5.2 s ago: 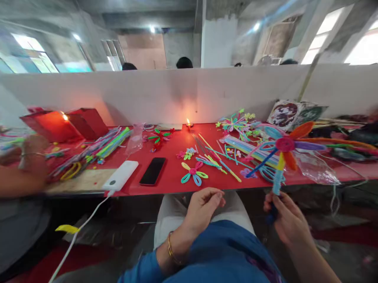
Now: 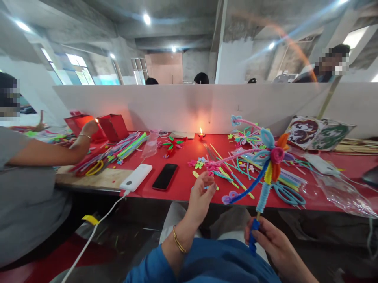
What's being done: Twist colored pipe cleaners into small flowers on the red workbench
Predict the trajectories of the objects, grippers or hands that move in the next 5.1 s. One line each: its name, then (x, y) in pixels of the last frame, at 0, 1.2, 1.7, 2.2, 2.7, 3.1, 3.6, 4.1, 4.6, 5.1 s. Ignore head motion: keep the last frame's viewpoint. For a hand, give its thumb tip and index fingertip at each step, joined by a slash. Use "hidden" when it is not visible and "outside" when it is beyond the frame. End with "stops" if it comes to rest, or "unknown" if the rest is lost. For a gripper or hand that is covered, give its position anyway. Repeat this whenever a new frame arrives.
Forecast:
multicolored pipe-cleaner flower wand: (273, 164) (254, 175) (250, 168) (256, 167) (254, 166) (247, 170) (245, 171) (250, 168) (264, 165) (277, 159)
left hand: (214, 183)/(210, 172) (203, 178)/(202, 183) (199, 174)/(201, 177) (201, 177)/(202, 173) (221, 189)/(222, 185) (236, 197)/(238, 204) (231, 192)/(229, 199) (234, 196)/(232, 190) (233, 198)/(223, 186) (258, 242)/(255, 227)
right hand: (252, 227)/(247, 230) (253, 225)/(252, 226) (254, 223)/(252, 228) (258, 223)/(254, 228) (256, 227)/(251, 231) (252, 232)/(248, 233) (253, 233)/(250, 238) (255, 231)/(250, 235) (259, 227)/(255, 230) (264, 218)/(261, 217)

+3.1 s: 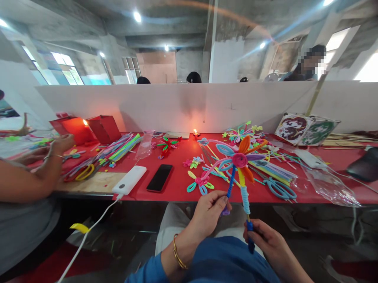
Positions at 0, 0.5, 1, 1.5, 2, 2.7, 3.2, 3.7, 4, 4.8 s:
multicolored pipe-cleaner flower wand: (240, 169) (238, 169) (243, 167) (257, 163) (268, 157) (296, 156) (292, 161) (286, 166) (302, 162) (310, 170)
left hand: (230, 196)/(232, 203) (225, 192)/(223, 198) (227, 195)/(226, 189) (227, 197)/(218, 185) (252, 239)/(249, 224) (248, 206)/(253, 215) (250, 212)/(251, 225) (243, 204)/(247, 215) (233, 205)/(235, 205) (236, 207)/(233, 205)
right hand: (247, 229)/(243, 231) (248, 230)/(245, 236) (249, 228)/(245, 232) (253, 224)/(249, 227) (258, 215)/(255, 214) (246, 203)/(239, 195) (268, 181)/(266, 182) (258, 187)/(258, 188) (270, 179)/(270, 179) (268, 184)/(271, 183)

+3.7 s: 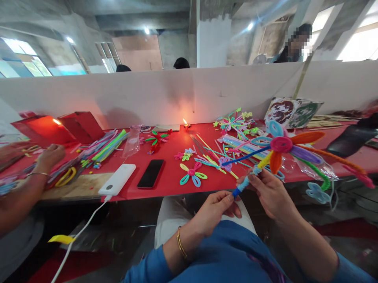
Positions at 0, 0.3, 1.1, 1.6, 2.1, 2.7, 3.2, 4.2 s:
multicolored pipe-cleaner flower wand: (275, 151) (291, 145) (298, 152) (300, 153) (295, 155) (294, 157) (279, 157) (278, 158)
left hand: (234, 193)/(239, 203) (225, 195)/(226, 194) (228, 196)/(225, 194) (225, 195)/(222, 193) (228, 199)/(224, 197) (230, 200)/(232, 202) (234, 201)/(233, 209) (233, 200)/(233, 206)
right hand: (248, 174)/(248, 175) (260, 165)/(260, 165) (258, 171)/(261, 169) (261, 170)/(262, 168) (256, 172)/(258, 170) (253, 178)/(255, 177) (255, 177)/(248, 173) (244, 184)/(241, 183)

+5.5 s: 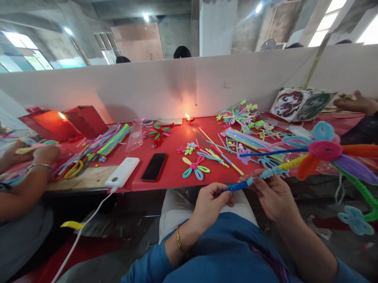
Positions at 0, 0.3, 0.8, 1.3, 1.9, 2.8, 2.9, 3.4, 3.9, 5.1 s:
multicolored pipe-cleaner flower wand: (312, 156) (308, 153) (316, 154) (314, 153) (314, 155) (305, 153) (306, 154) (301, 152) (276, 144) (223, 149)
left hand: (233, 191)/(230, 194) (237, 195)/(234, 197) (226, 184)/(230, 195) (232, 190)/(232, 193) (232, 190)/(232, 191) (234, 197)/(231, 195) (236, 198)/(231, 190) (240, 198)/(236, 200) (238, 192)/(237, 200) (231, 171)/(233, 176)
right hand: (254, 177)/(254, 175) (251, 179)/(251, 177) (258, 173)/(260, 170) (257, 175)/(257, 172) (256, 176)/(258, 173) (254, 177)/(254, 176) (254, 178)/(255, 176) (249, 180)/(251, 179) (245, 182)/(237, 174) (232, 199)/(228, 206)

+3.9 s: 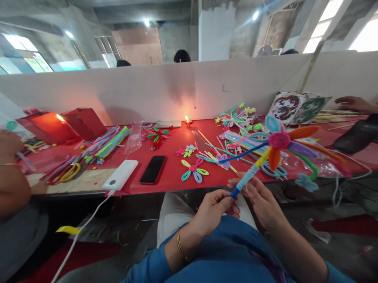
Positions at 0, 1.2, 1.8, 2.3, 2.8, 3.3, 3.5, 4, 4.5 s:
multicolored pipe-cleaner flower wand: (273, 148) (221, 153) (205, 146) (201, 147) (185, 145) (187, 149) stops
left hand: (237, 195)/(236, 203) (230, 174)/(231, 180) (218, 165)/(220, 169) (214, 164)/(216, 169) (202, 159)/(202, 162) (207, 163)/(209, 166) (207, 163)/(209, 167) (211, 165)/(213, 169) (208, 167)/(210, 170)
right hand: (244, 185)/(236, 177) (230, 202)/(227, 209) (230, 207)/(225, 207) (230, 200)/(226, 205) (234, 198)/(231, 200) (238, 195)/(235, 200) (238, 195)/(234, 202) (236, 196)/(231, 199) (232, 201)/(227, 198)

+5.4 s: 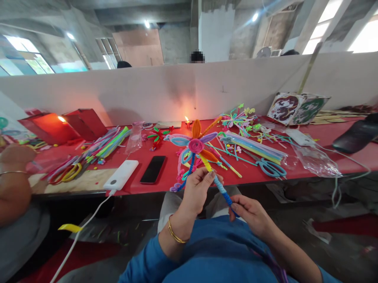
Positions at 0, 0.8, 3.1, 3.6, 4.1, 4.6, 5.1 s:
multicolored pipe-cleaner flower wand: (200, 153) (182, 152) (189, 150) (198, 150) (219, 143) (257, 123) (289, 135)
left hand: (216, 171)/(217, 175) (201, 162)/(200, 165) unknown
right hand: (229, 203)/(226, 209) (237, 201)/(237, 199) (235, 204)/(233, 207) (234, 205)/(235, 212) (240, 203)/(234, 201) (239, 194)/(230, 177) (246, 187)/(241, 188)

